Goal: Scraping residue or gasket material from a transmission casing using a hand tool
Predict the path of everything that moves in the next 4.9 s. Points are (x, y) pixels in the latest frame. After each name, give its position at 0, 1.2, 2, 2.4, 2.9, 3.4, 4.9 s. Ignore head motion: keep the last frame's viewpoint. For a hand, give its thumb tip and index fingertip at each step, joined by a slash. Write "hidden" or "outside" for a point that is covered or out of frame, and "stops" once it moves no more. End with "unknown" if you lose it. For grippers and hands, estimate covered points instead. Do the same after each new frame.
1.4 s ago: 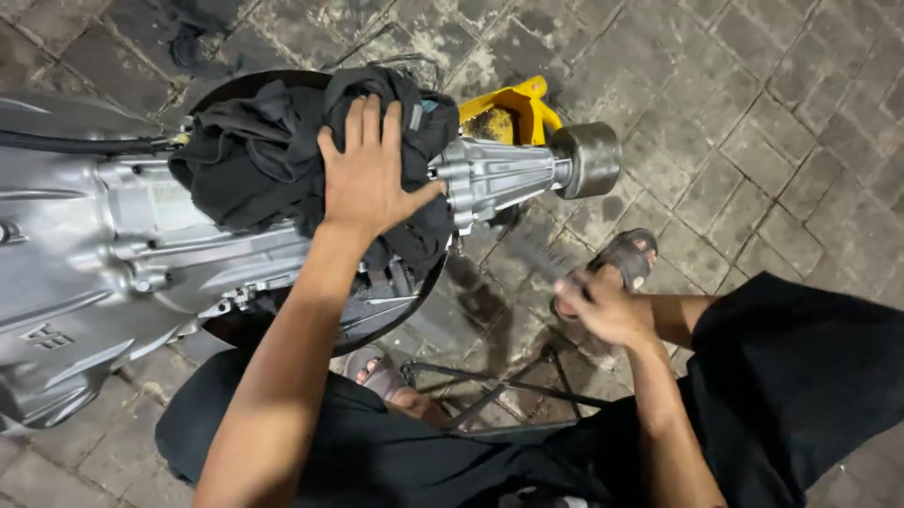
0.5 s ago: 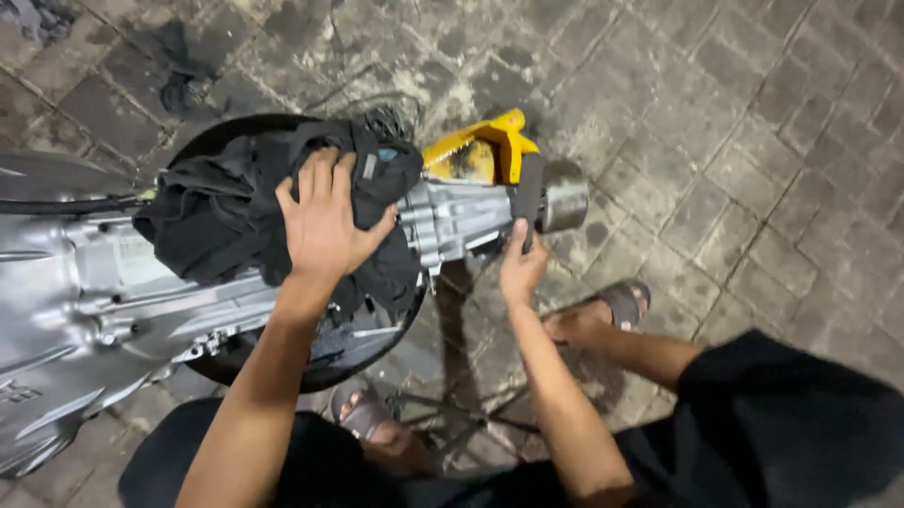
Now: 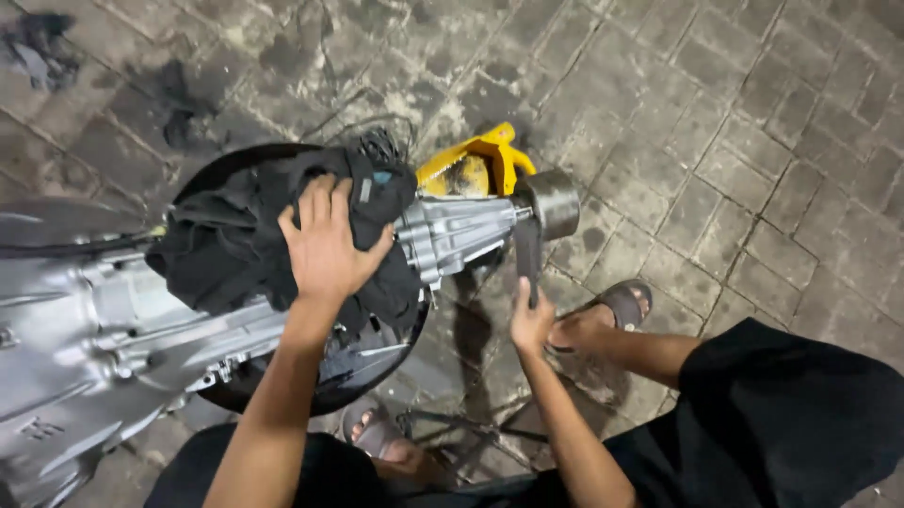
dark-handled wire brush: (528, 258) (517, 267) (589, 253) (568, 253) (565, 214) (552, 191) (570, 254)
right hand: (526, 278)/(516, 299) (514, 275)/(510, 279) (585, 269)/(567, 280) (561, 276)/(577, 240) (562, 238)/(569, 198) (553, 214)/(557, 169) (568, 286)/(573, 228)

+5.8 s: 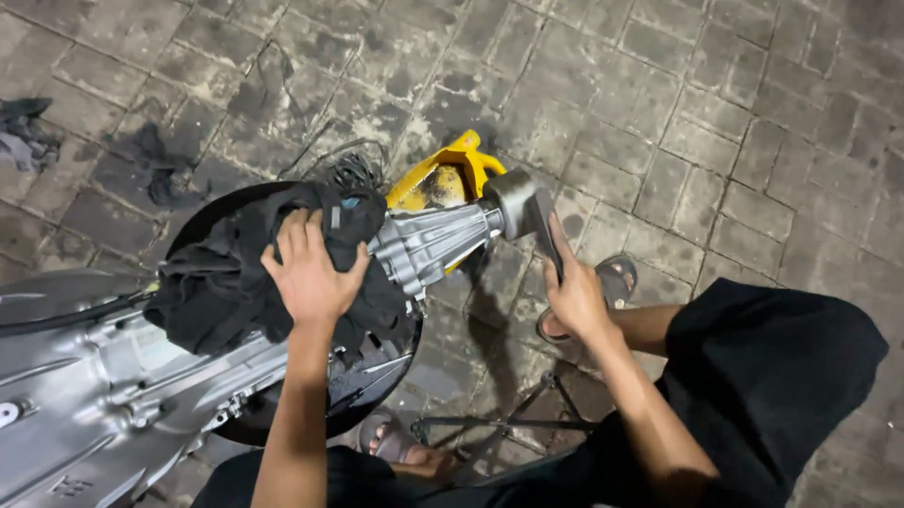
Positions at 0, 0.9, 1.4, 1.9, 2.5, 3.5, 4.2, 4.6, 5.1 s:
dark-handled wire brush: (547, 233) (556, 239) (544, 233) (525, 218) (519, 268) (492, 174) (523, 208) (527, 207) (503, 213)
right hand: (547, 268)/(549, 214) (552, 268)/(560, 220) (540, 255)/(547, 208) (525, 239)/(525, 194) (532, 301)/(516, 247) (501, 196)/(489, 170) (537, 239)/(522, 199) (545, 238)/(528, 198) (523, 242)/(500, 207)

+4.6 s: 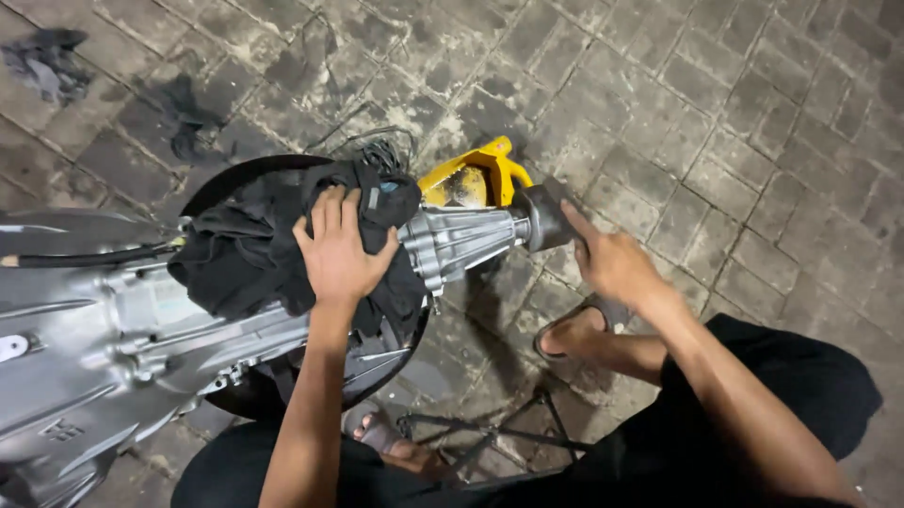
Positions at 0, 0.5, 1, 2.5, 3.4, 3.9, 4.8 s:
dark-handled wire brush: (564, 216) (541, 218) (543, 198) (562, 167) (575, 190) (580, 217) (568, 210)
right hand: (578, 250)/(565, 207) (557, 249)/(537, 211) (560, 231)/(544, 198) (569, 177)/(557, 153) (589, 203)/(578, 180) (586, 243)/(580, 224) (579, 227)/(575, 211)

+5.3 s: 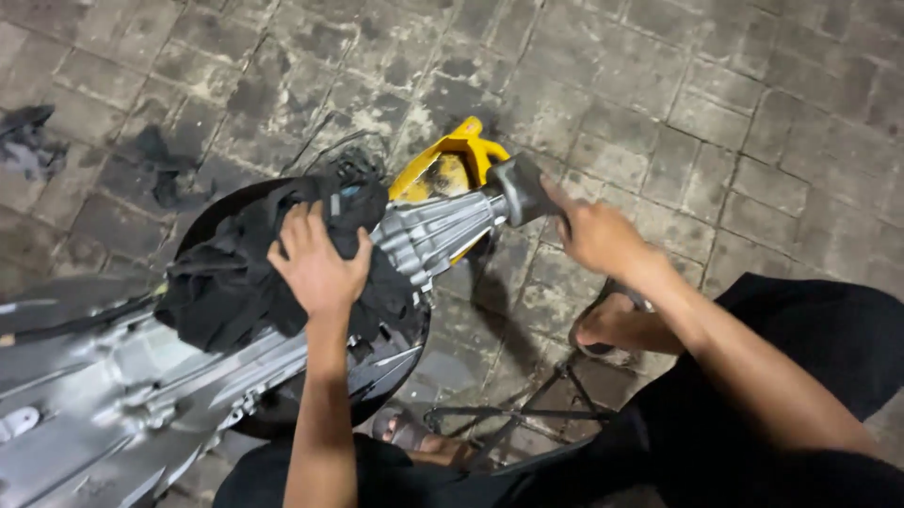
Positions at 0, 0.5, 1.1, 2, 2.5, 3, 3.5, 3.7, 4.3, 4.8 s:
dark-handled wire brush: (542, 193) (537, 198) (502, 158) (527, 167) (547, 257) (561, 238) (554, 240) (543, 189) (557, 233) (547, 193)
right hand: (557, 224)/(546, 193) (550, 241)/(536, 194) (513, 189)/(504, 149) (526, 198)/(530, 154) (548, 284)/(553, 239) (574, 251)/(564, 240) (560, 245)/(553, 271) (550, 195)/(541, 227) (563, 242)/(559, 276) (551, 204)/(550, 236)

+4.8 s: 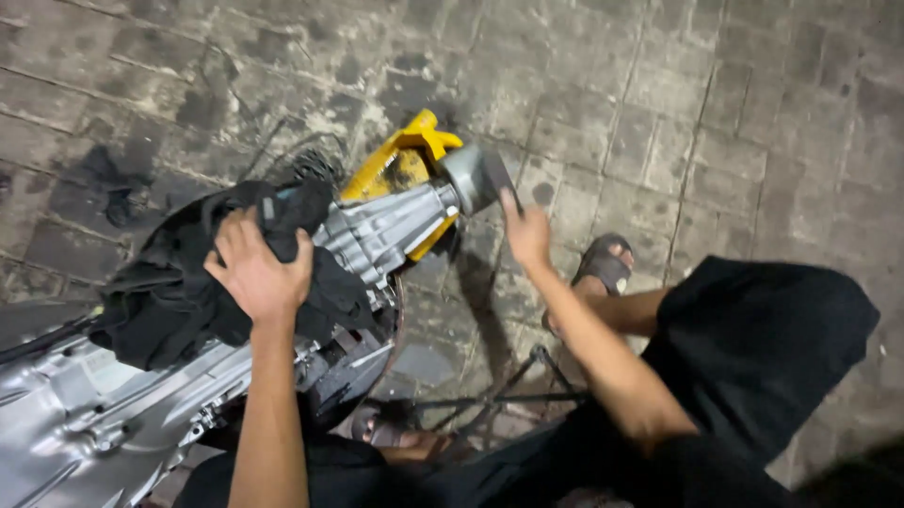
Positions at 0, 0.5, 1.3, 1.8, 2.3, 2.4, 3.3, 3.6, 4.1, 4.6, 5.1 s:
dark-handled wire brush: (501, 183) (495, 163) (485, 155) (486, 142) (488, 159) (496, 187) (496, 225) (500, 215) (506, 235) (497, 197) (478, 184)
right hand: (506, 194)/(510, 227) (501, 179)/(494, 219) (496, 166)/(505, 206) (489, 148)/(500, 179) (495, 187)/(507, 158) (505, 217)/(514, 179) (508, 250)/(509, 214) (506, 238)/(513, 203) (508, 257)/(517, 223) (499, 221)/(509, 187) (484, 211)/(494, 179)

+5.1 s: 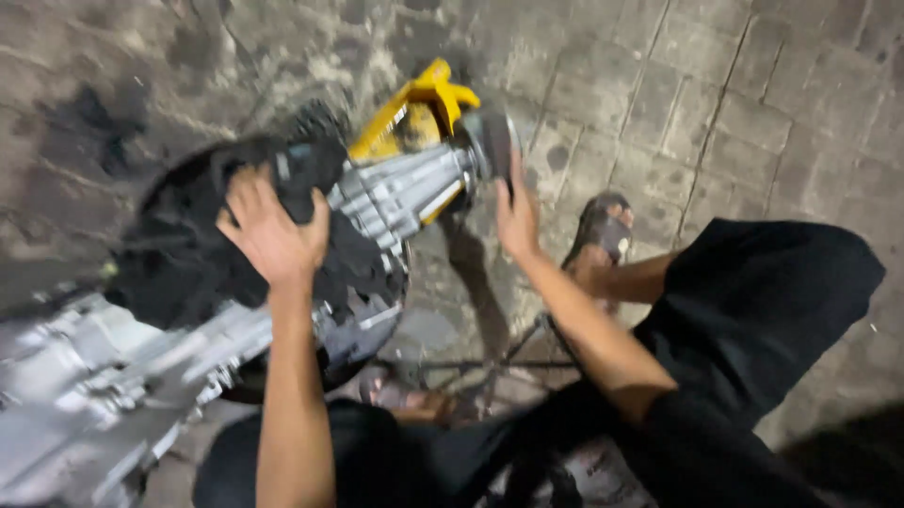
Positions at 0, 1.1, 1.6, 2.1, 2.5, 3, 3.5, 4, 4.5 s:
dark-handled wire brush: (499, 152) (497, 150) (474, 174) (517, 186) (516, 206) (482, 223) (481, 182) (463, 170) (452, 164)
right hand: (503, 181)/(516, 147) (498, 180)/(511, 141) (479, 198)/(480, 162) (519, 212)/(532, 182) (519, 226)/(529, 193) (483, 247)/(492, 215) (493, 224)/(475, 176) (481, 208)/(454, 166) (472, 192)/(451, 155)

